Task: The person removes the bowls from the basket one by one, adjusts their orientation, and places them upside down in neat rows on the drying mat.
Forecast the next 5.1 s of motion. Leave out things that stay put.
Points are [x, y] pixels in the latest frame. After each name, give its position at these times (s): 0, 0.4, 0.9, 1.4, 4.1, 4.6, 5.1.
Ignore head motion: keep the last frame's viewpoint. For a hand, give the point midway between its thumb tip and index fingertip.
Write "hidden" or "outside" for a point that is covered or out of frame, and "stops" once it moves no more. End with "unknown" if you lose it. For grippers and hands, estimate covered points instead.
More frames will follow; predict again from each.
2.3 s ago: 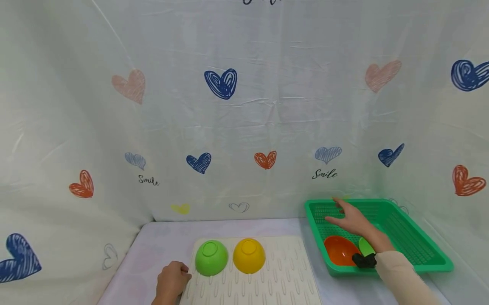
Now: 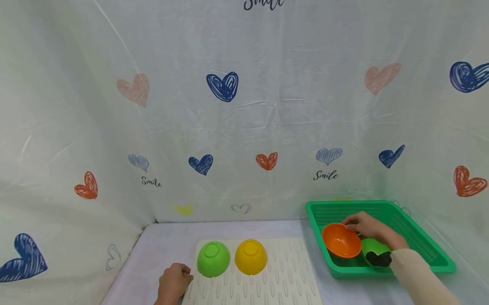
orange plastic bowl: [342, 241] [344, 236] [336, 235] [329, 236] [261, 291] stops
right hand: [343, 230] [348, 227] [340, 224] [334, 225] [269, 283] [270, 280] [276, 270]

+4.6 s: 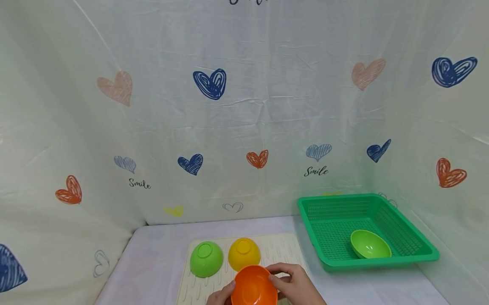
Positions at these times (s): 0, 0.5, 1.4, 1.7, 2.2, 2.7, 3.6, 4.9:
orange plastic bowl: [254, 288] [253, 286] [252, 283] [254, 285] [257, 285] [263, 285] [280, 271] [281, 252]
right hand: [263, 278] [269, 267] [265, 275] [261, 281] [260, 287] [266, 287] [283, 273] [285, 252]

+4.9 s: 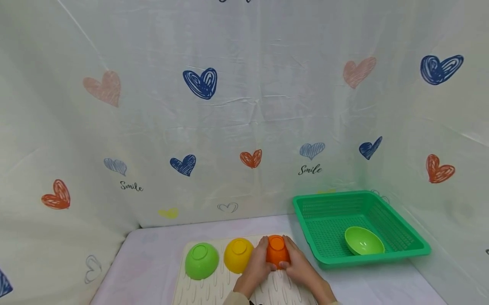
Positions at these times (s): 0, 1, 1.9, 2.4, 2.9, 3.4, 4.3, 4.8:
left hand: [270, 254] [217, 241] [168, 276] [174, 282] [173, 286] stops
right hand: [281, 251] [280, 252] [280, 252] [280, 252] [275, 245] [297, 208] [349, 207] [358, 220]

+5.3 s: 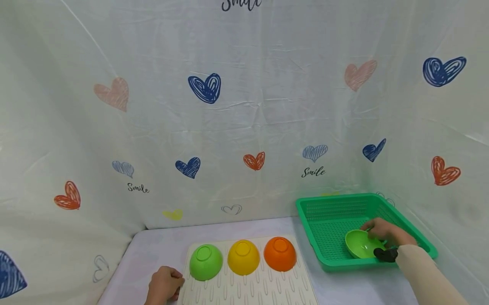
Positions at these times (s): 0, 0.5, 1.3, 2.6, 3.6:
green plastic bowl: [364, 244] [356, 242] [342, 228] [301, 237] [269, 264]
right hand: [366, 237] [365, 234] [352, 222] [309, 228] [278, 255]

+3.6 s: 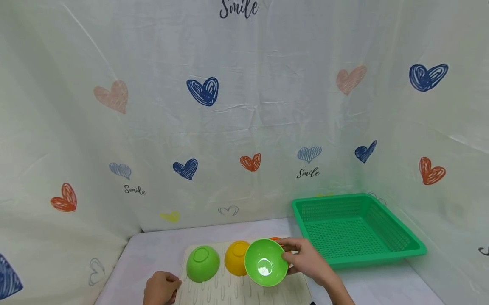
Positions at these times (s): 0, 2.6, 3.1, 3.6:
green plastic bowl: [266, 262] [252, 289] [253, 289] [247, 287]
right hand: [274, 253] [261, 282] [263, 277] [267, 268]

